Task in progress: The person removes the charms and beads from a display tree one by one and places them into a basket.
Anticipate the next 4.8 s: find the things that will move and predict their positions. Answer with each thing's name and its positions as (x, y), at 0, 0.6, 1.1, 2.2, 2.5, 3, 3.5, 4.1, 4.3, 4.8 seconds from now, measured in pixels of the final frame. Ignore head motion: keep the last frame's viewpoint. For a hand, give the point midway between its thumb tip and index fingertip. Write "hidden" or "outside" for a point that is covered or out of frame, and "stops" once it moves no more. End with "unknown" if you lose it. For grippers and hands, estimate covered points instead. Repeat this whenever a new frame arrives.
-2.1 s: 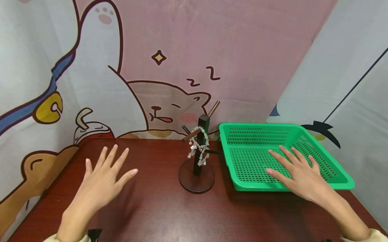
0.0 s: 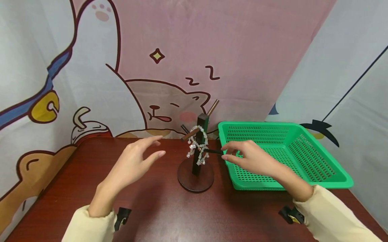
dark wooden display tree: (198, 155) (198, 155) (197, 156) (191, 157) stops
pale bead bracelet with charms: (202, 156) (202, 156) (202, 156) (202, 156) (202, 156) (202, 156) (188, 161) (188, 162) (189, 163) (190, 166)
left hand: (168, 145) (169, 146) (179, 143) (166, 133) (161, 132) stops
right hand: (227, 156) (221, 156) (218, 162) (207, 162) (206, 160) (202, 163) (200, 164) (201, 164) (201, 165) (204, 168)

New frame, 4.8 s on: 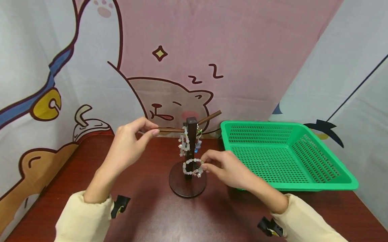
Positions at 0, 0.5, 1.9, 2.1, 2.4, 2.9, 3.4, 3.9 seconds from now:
pale bead bracelet with charms: (193, 167) (197, 171) (241, 164) (247, 167) (250, 171) (247, 175) stops
right hand: (206, 168) (211, 170) (254, 163) (262, 165) (264, 171) (263, 172) (258, 166) (246, 161)

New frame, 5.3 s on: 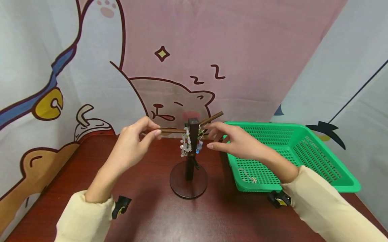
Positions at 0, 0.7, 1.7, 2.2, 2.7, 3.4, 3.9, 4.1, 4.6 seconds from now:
gold keychain with blue charm: (199, 142) (199, 145) (204, 142) (210, 138) (217, 134) (227, 129) (234, 130) (237, 134) (245, 143)
right hand: (210, 139) (207, 141) (213, 137) (219, 133) (226, 129) (236, 123) (245, 125) (248, 127) (257, 138)

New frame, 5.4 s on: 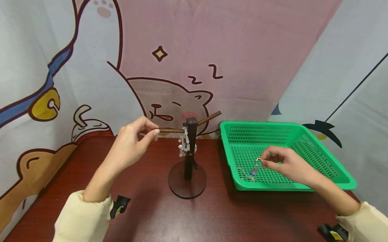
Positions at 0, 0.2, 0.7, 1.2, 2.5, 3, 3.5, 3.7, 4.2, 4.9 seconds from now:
gold keychain with blue charm: (256, 168) (257, 175) (247, 179) stops
left hand: (162, 131) (162, 131) (162, 131) (162, 131) (162, 131) (162, 131) (163, 131) (166, 136) (193, 161) (200, 167)
right hand: (267, 164) (268, 171) (270, 172) (263, 162) (223, 131) (221, 118) stops

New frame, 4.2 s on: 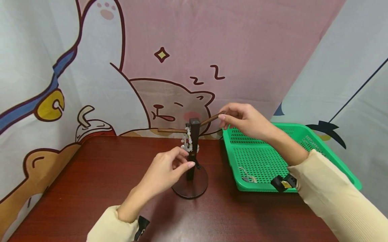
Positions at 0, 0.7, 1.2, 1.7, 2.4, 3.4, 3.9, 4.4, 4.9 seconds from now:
left hand: (195, 161) (202, 167) (190, 166) (184, 168) (176, 160) (173, 150) stops
right hand: (224, 119) (224, 120) (227, 128) (221, 150) (210, 166) (200, 173) (200, 174) (202, 174) (204, 172)

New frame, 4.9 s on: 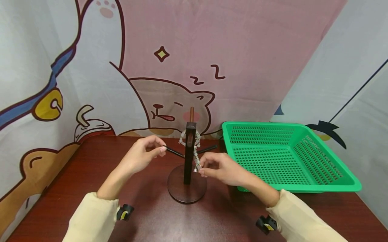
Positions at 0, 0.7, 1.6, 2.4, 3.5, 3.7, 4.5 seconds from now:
clear bead bracelet: (197, 160) (200, 160) (208, 155) (216, 153) (240, 154) (245, 156) (261, 171)
right hand: (204, 172) (210, 166) (220, 158) (228, 156) (254, 157) (260, 158) (275, 172)

